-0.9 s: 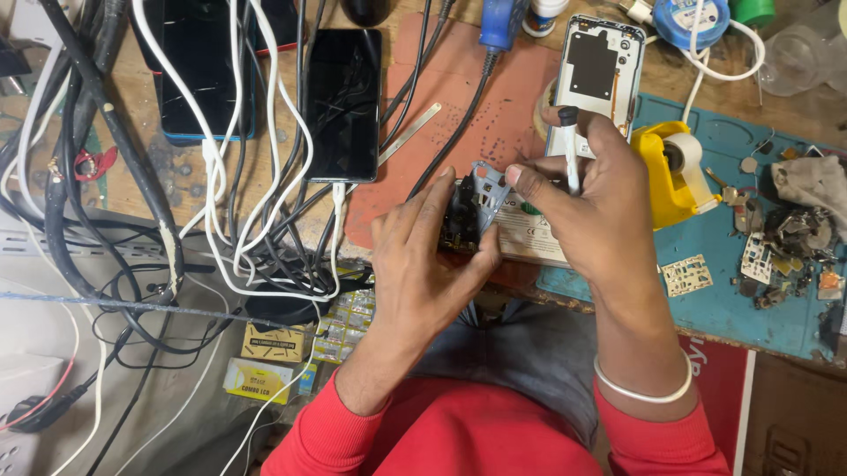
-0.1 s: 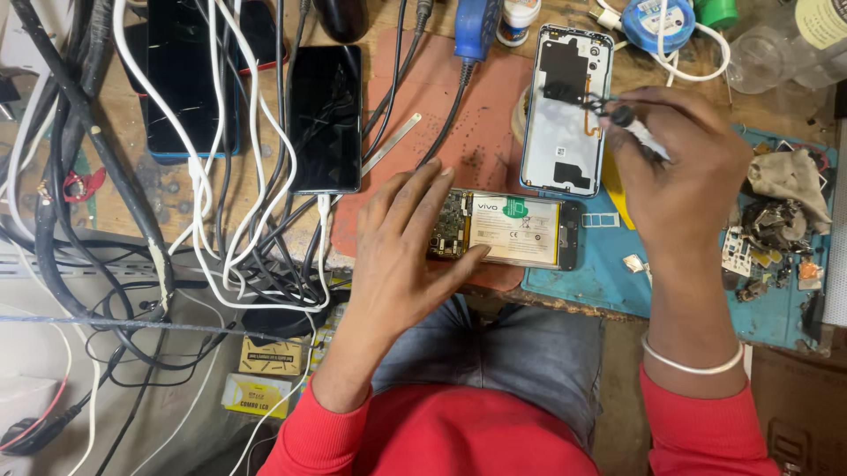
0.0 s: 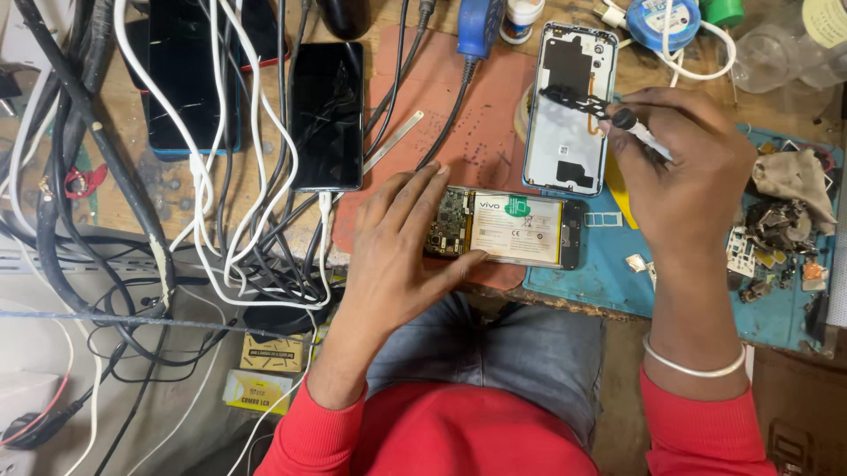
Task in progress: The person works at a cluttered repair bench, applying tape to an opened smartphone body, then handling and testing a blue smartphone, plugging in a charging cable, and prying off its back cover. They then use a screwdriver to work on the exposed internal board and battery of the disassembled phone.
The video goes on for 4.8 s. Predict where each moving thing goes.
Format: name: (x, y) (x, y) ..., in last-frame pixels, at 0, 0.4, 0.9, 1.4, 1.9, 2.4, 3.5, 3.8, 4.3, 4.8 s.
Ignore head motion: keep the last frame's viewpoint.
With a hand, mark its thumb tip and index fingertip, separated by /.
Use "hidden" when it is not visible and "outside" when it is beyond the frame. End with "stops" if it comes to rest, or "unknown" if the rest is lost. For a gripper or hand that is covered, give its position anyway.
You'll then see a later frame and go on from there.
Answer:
opened Vivo phone body with exposed battery and board: (504, 227) (502, 227) (502, 227) (492, 239) (465, 232) (470, 257) (460, 257) (459, 260) (456, 262) (451, 255)
black and grey motherboard cover plate: (578, 102) (606, 84) (592, 93) stops
white screwdriver with black cap: (643, 135) (685, 111) (662, 227) (590, 250) (574, 291) (575, 281) (567, 260) (552, 266) (560, 254) (569, 290)
left hand: (479, 255)/(443, 167) (466, 264)/(432, 166) (464, 269)/(435, 174) (447, 283)/(426, 190) (481, 269)/(453, 201) (483, 298)/(461, 226) (472, 296)/(448, 219) (470, 297)/(448, 220) (465, 296)/(449, 219) (459, 291)/(439, 216)
right hand: (622, 131)/(630, 115) (630, 107)/(665, 84) (606, 204)/(629, 182) (555, 247)/(582, 208) (523, 296)/(531, 264) (524, 270)/(526, 249) (521, 235)/(526, 223) (499, 256)/(508, 234) (523, 260)/(509, 251) (516, 298)/(514, 277)

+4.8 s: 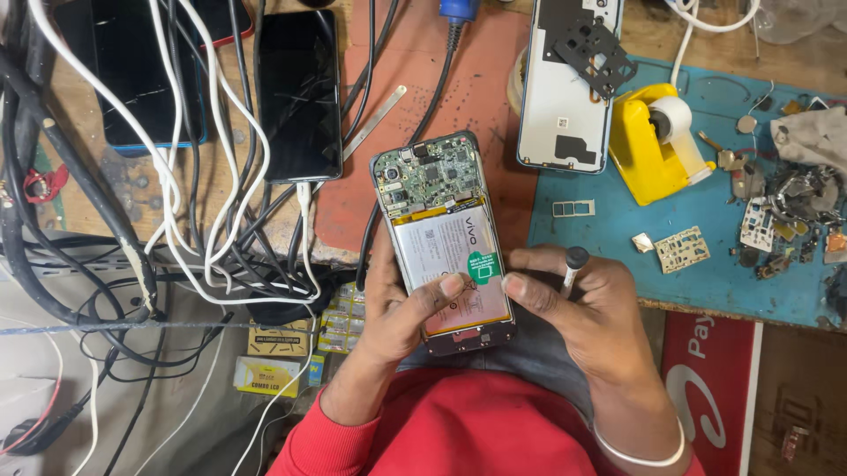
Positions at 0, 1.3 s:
opened Vivo phone body with exposed battery and board: (443, 243) (472, 279)
white screwdriver with black cap: (570, 275) (599, 258)
left hand: (452, 283)/(428, 202) (478, 309)/(473, 238)
right hand: (514, 285)/(512, 263) (531, 254)/(528, 246)

